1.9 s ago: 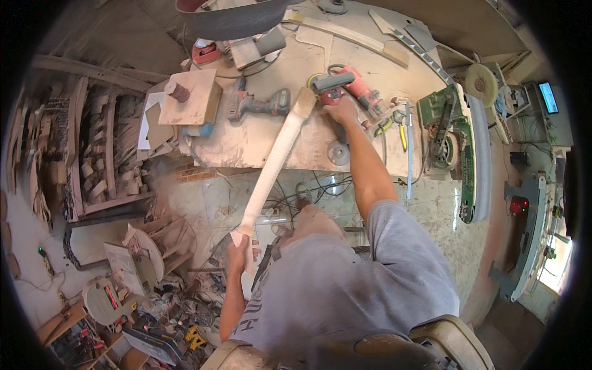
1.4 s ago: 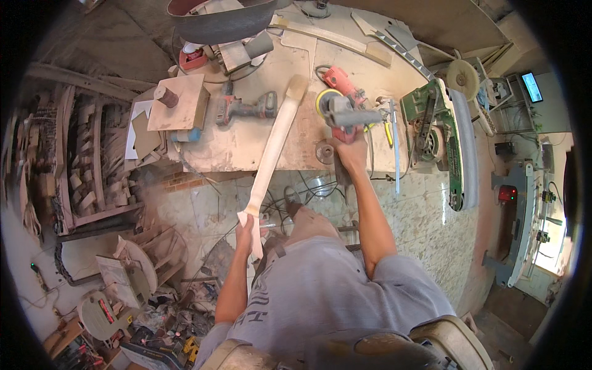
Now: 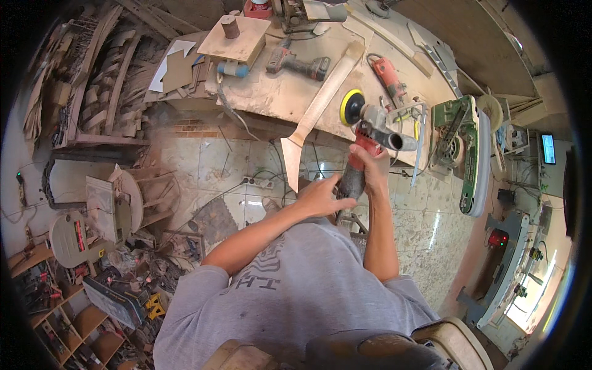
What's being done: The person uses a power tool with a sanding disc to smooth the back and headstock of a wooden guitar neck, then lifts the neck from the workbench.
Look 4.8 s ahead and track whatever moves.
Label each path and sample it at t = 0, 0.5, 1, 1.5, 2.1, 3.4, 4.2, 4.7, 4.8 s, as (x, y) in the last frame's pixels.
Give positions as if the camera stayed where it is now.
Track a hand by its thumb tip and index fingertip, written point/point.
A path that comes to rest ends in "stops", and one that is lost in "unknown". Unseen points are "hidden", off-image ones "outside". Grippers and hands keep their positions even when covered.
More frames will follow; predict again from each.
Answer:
wooden guitar neck: (315, 109) (314, 107) (298, 138) (297, 138) (298, 132) (286, 152) (289, 145) stops
red disc sander with yellow pad: (367, 142) (366, 158) (312, 173) (346, 118) (314, 153) (317, 137) (321, 129) (334, 116) (340, 111)
left hand: (347, 200)/(337, 177) (296, 153)/(294, 154) (272, 194)/(264, 187) (273, 197)/(265, 190) (272, 197)/(263, 191) (275, 196)/(263, 190) (273, 193)/(263, 188) (273, 194)/(265, 190) (274, 196)/(268, 190)
right hand: (352, 147)/(358, 141) (354, 168)/(358, 161) (309, 184)/(315, 169) (343, 133)/(355, 120) (319, 169)/(328, 148) (320, 157)/(329, 138) (322, 148)/(335, 129) (335, 134)/(349, 120) (338, 129)/(352, 117)

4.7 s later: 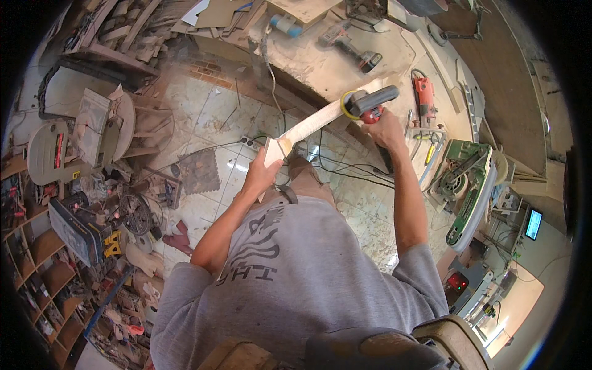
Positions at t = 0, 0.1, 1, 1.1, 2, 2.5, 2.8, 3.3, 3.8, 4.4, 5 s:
red disc sander with yellow pad: (370, 110) (376, 108) (336, 136) (345, 130) (379, 100) (348, 118) (382, 100) (325, 142) (368, 108) (379, 100) (331, 139)
left hand: (280, 162)/(273, 155) (281, 163)/(276, 156) (285, 165)/(280, 162) (285, 166)/(279, 162) (283, 165)/(277, 161) (279, 168)/(275, 165) (279, 167)/(275, 165) (282, 168)/(279, 169) stops
right hand: (364, 126)/(379, 119) (368, 123)/(382, 118) (336, 153)/(349, 136) (342, 147)/(355, 130) (372, 114)/(386, 110) (348, 131)/(361, 122) (378, 110)/(391, 108) (332, 160)/(342, 140) (361, 125)/(376, 116) (375, 116)/(389, 109) (334, 154)/(347, 138)

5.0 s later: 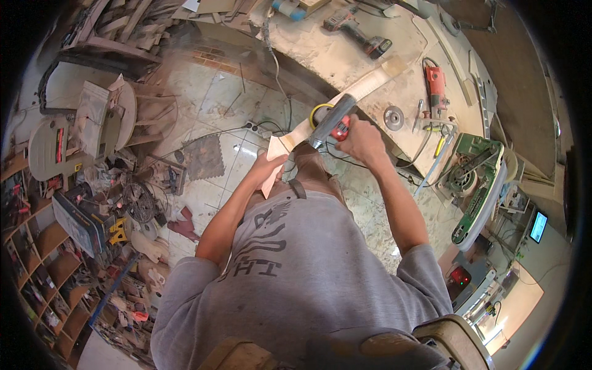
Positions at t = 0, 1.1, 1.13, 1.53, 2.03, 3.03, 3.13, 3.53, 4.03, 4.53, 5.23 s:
red disc sander with yellow pad: (337, 127) (380, 93) (384, 91) (331, 125) (388, 90) (382, 111) (379, 112) (386, 109) (387, 103) (358, 119) (354, 122)
left hand: (287, 157)/(284, 158) (288, 155)/(284, 155) (288, 155)/(284, 155) (284, 157)/(281, 158) (281, 158)/(278, 159) (277, 164)/(272, 166) (277, 164)/(273, 166) (278, 165)/(274, 167) (280, 164)/(276, 166) (286, 158)/(282, 163) (289, 153)/(285, 160)
right hand: (339, 143)/(353, 127) (373, 108)/(388, 105) (377, 106)/(392, 104) (337, 136)/(351, 123) (382, 103)/(398, 99) (373, 123)/(385, 120) (374, 122)/(386, 119) (378, 119)/(388, 115) (380, 116)/(394, 109) (356, 135)/(370, 122) (349, 143)/(365, 127)

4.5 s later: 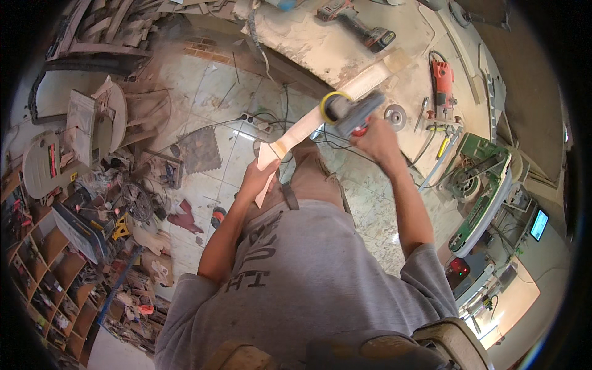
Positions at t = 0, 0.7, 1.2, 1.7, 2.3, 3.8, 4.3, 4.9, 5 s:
wooden guitar neck: (315, 118) (315, 118) (324, 110) (323, 110) (319, 110) (315, 112) (314, 108) (318, 105) (321, 104)
red disc sander with yellow pad: (356, 120) (351, 124) (337, 134) (333, 127) (379, 94) (352, 114) (345, 116) (371, 99) (392, 88)
left hand: (279, 161)/(275, 165) (282, 156)/(278, 162) (285, 157)/(282, 161) (284, 156)/(280, 162) (282, 156)/(274, 155) (277, 153)/(262, 151) (276, 152)/(261, 147) stops
right hand: (353, 139)/(369, 124) (344, 147)/(363, 129) (336, 154)/(353, 135) (333, 148)/(348, 130) (366, 115)/(382, 109) (353, 136)/(363, 124) (346, 141)/(358, 124) (365, 122)/(380, 110) (384, 108)/(398, 103)

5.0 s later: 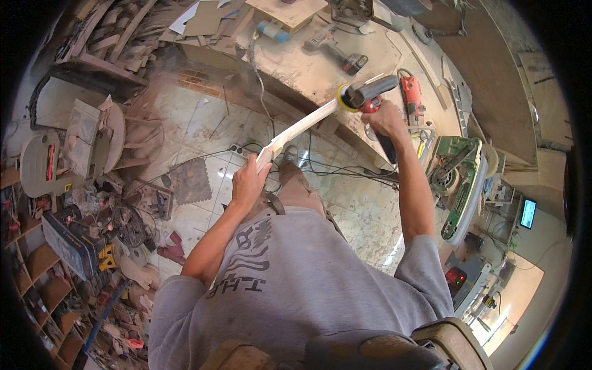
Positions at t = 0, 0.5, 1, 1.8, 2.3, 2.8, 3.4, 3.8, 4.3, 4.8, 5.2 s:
wooden guitar neck: (311, 119) (312, 115) (311, 122) (314, 132) (314, 131) (316, 129) (311, 128) (308, 126) (306, 124) (310, 127) (311, 128)
red disc sander with yellow pad: (369, 101) (325, 135) (374, 105) (357, 134) (359, 133) (364, 129) (362, 125) (367, 125) (362, 126) (365, 128) (371, 129)
left hand: (270, 165)/(256, 161) (268, 166)/(255, 165) (267, 169)/(255, 167) (264, 178)/(263, 166) (263, 179)/(261, 171) (263, 178)/(260, 171) (260, 179)/(258, 174) (258, 181)/(255, 180) (260, 179)/(256, 184) (256, 179)/(252, 175) (255, 182)/(254, 174)
right hand: (364, 117)/(375, 114) (332, 151)/(342, 139) (366, 124)/(378, 118) (345, 141)/(352, 135) (353, 133)/(360, 125) (357, 134)/(364, 129) (358, 126)/(365, 121) (355, 126)/(361, 118) (350, 125)/(357, 117) (357, 129)/(363, 124) (360, 131)/(367, 124)

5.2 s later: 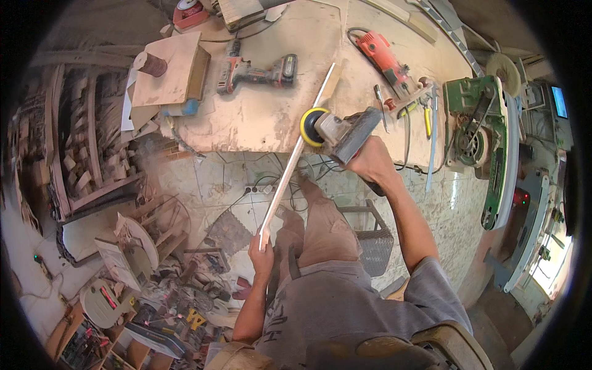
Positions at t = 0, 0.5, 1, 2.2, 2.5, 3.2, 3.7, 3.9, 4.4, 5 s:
wooden guitar neck: (295, 155) (289, 162) (291, 155) (296, 158) (299, 152) (300, 159) (297, 165) (298, 161) (292, 168) (286, 174)
red disc sander with yellow pad: (350, 142) (333, 160) (338, 146) (338, 158) (347, 139) (344, 136) (333, 162) (347, 134) (339, 141) (318, 180)
right hand: (338, 154)/(344, 135) (325, 169)/(330, 150) (330, 168)/(337, 154) (339, 167)/(348, 151) (342, 157)/(351, 141) (342, 161)/(352, 141) (339, 173)/(352, 152) (341, 160)/(355, 139) (338, 168)/(348, 143) (330, 193)/(339, 168)

